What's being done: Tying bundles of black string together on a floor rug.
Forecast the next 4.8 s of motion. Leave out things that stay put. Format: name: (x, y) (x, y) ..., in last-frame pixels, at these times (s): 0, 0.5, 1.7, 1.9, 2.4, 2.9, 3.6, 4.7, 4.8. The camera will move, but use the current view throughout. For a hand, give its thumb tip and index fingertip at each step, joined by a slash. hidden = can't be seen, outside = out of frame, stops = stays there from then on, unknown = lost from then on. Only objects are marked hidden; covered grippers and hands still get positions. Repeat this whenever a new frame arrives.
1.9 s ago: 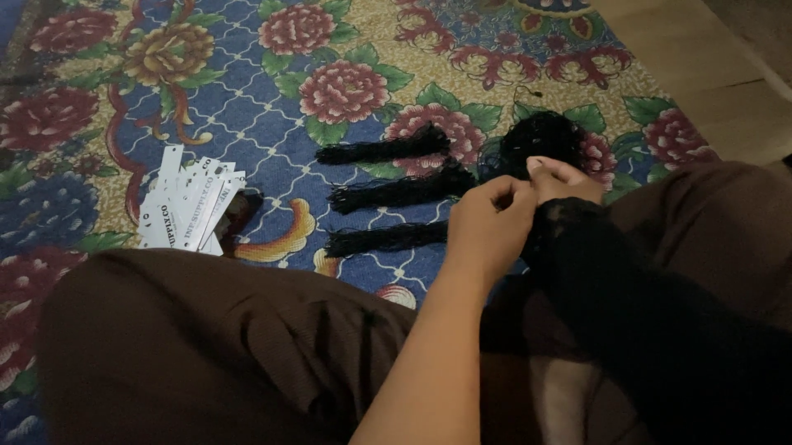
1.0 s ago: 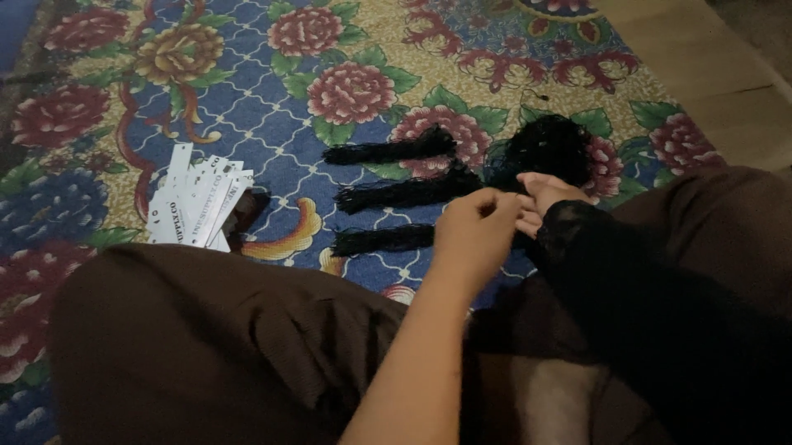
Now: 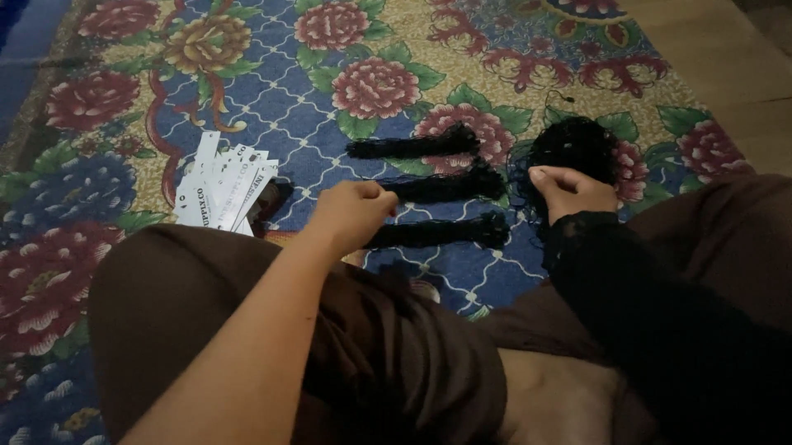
thin black string: (463, 185) (445, 195) (433, 194) (432, 199) (429, 211) (434, 224) hidden hidden hidden
left hand: (390, 203)/(395, 217) (374, 204)/(378, 211) (353, 195)/(351, 208) (354, 202)/(346, 211) (346, 224)/(327, 214) (345, 229)/(315, 192) (351, 228)/(330, 219) (366, 218)/(364, 220) (367, 213)/(369, 216)
right hand: (535, 175)/(539, 174) (517, 195)/(523, 190) (516, 197)/(518, 195) (512, 200)/(516, 198) (506, 209)/(510, 212) (508, 221)/(514, 224) (558, 205)/(561, 199) (549, 192)/(550, 181) (547, 209)/(542, 182)

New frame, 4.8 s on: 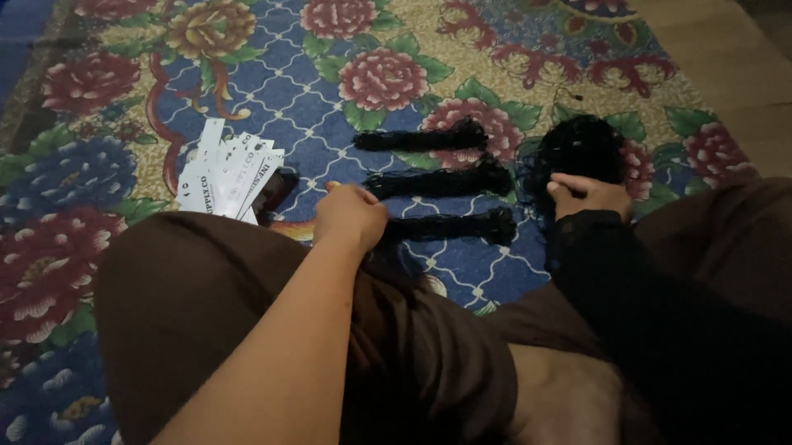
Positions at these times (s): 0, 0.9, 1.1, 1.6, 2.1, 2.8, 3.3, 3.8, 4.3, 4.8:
thin black string: (546, 189) (539, 187) (534, 189) (547, 181) (565, 183) (572, 190) (543, 190) (481, 180) (459, 188) (449, 210)
left hand: (375, 209)/(377, 212) (433, 218)/(436, 220) (505, 218)/(509, 230) (550, 173)/(537, 199) (560, 183)/(556, 193) (572, 198)/(575, 202) (505, 196)/(507, 195) (418, 175)/(417, 188) (390, 197)/(377, 214) (377, 216)/(327, 192)
right hand: (556, 208)/(551, 181) (541, 184)/(551, 173) (544, 185)/(546, 178) (553, 186)/(550, 176) (569, 191)/(567, 175) (567, 187)/(571, 177) (581, 191)/(578, 182) (555, 193)/(551, 185) (530, 195)/(531, 190) (518, 206)/(523, 200)

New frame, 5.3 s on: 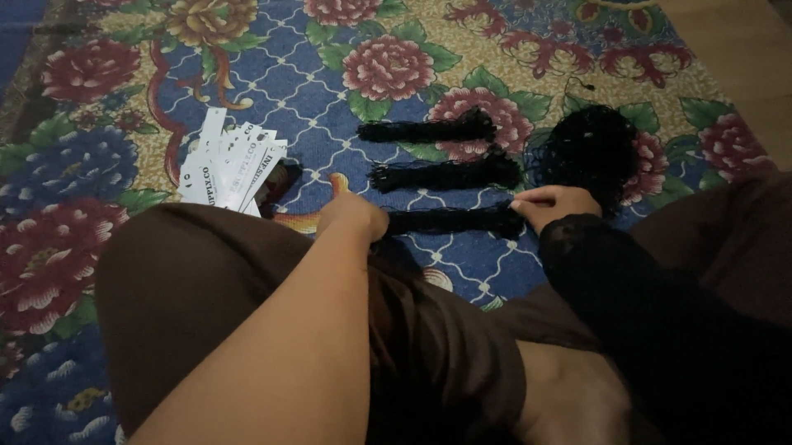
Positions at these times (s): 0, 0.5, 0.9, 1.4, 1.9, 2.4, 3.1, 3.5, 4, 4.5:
left hand: (391, 214)/(342, 197) (377, 221)/(359, 218) (372, 221)/(357, 218) (383, 215)/(342, 198) (380, 207)/(330, 182) (380, 208)/(362, 210) (381, 212)/(373, 225) (383, 211)/(371, 220) stops
right hand: (517, 207)/(520, 201) (517, 210)/(519, 207) (520, 204)/(521, 201) (536, 197)/(534, 191) (547, 193)/(548, 188) (576, 210)/(578, 184) (588, 158)/(594, 145) (590, 143)/(599, 139) (594, 145)/(607, 138) (591, 149)/(611, 150)

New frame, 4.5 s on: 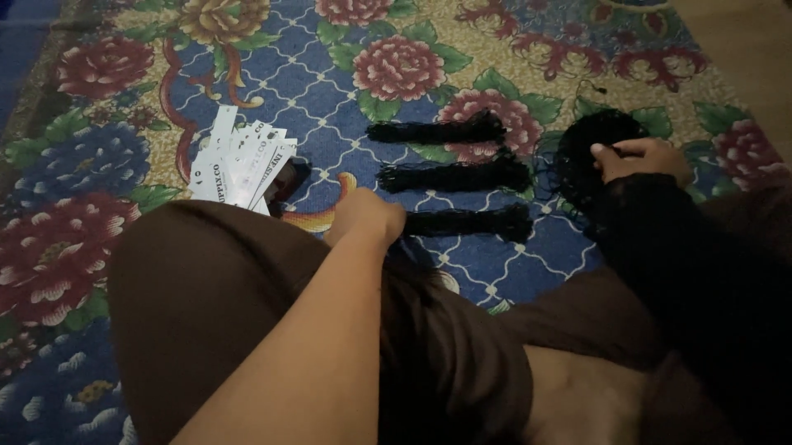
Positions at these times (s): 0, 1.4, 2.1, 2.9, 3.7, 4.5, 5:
thin black string: (592, 152) (544, 169) (519, 189) (524, 193) (534, 181) (556, 194) (518, 186)
left hand: (392, 212)/(379, 219) (409, 199)/(417, 213) (510, 191)/(532, 204) (526, 185)/(531, 199) (534, 185)/(529, 201) (559, 201)/(554, 211) (464, 184)/(477, 195)
right hand: (603, 154)/(623, 156) (566, 162)/(552, 158) (534, 187)/(527, 181) (524, 207)/(519, 202) (537, 185)/(527, 180) (563, 194)/(561, 189) (573, 197)/(574, 186)

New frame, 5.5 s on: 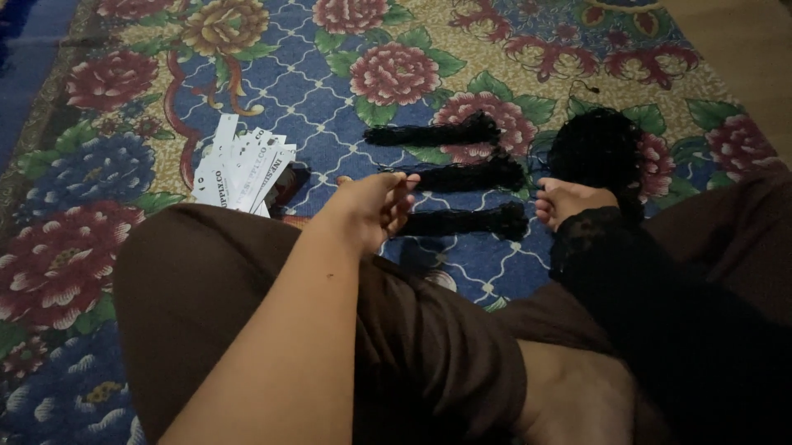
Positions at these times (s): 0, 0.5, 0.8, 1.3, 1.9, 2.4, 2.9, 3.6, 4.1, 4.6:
thin black string: (479, 180) (464, 192) (462, 202) (458, 211) (459, 214) hidden hidden hidden hidden hidden
left hand: (399, 179)/(355, 186) (392, 203)/(378, 204) (408, 209)/(351, 200) (394, 223)/(363, 219) (382, 221)/(361, 219) (387, 204)/(347, 186) (385, 201)/(345, 184) (389, 202)/(378, 215) (434, 207)/(431, 218) (433, 209)/(436, 220)
right hand: (550, 190)/(549, 181) (544, 197)/(539, 196) (540, 201)/(537, 200) (530, 208)/(532, 215) (528, 206)/(527, 209) (561, 203)/(553, 208) (581, 179)/(584, 172) (583, 178)/(589, 173) (553, 172)/(562, 158) (611, 188)/(615, 161)

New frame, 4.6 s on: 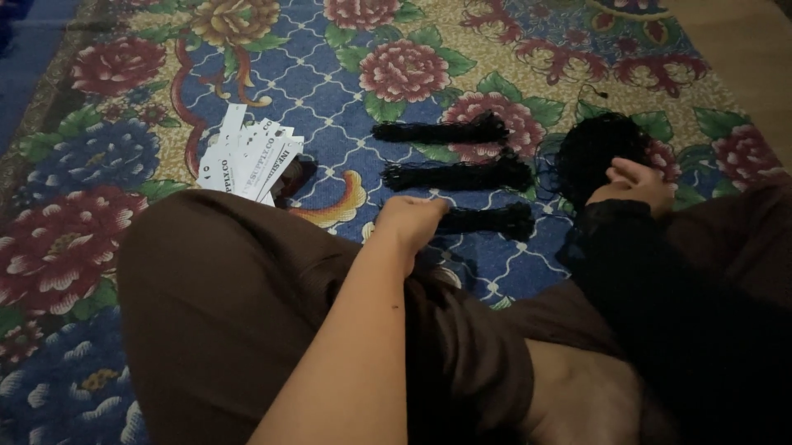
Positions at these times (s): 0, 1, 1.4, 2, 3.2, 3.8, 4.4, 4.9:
thin black string: hidden (575, 171) (565, 180) (555, 175) (547, 164) (568, 163) (605, 165) (544, 159)
left hand: (442, 206)/(443, 217) (442, 217)/(438, 231) (449, 220)/(443, 234) (464, 222)/(459, 227) (564, 186)/(563, 206) (552, 160)/(565, 168) (603, 151)/(605, 161) (492, 149)/(493, 151)
right hand: (614, 191)/(619, 165) (580, 174)/(592, 167) (572, 180)/(586, 173) (562, 174)/(570, 168) (559, 152)/(554, 152) (592, 154)/(578, 149) (597, 169)/(594, 164) (611, 171)/(595, 165)

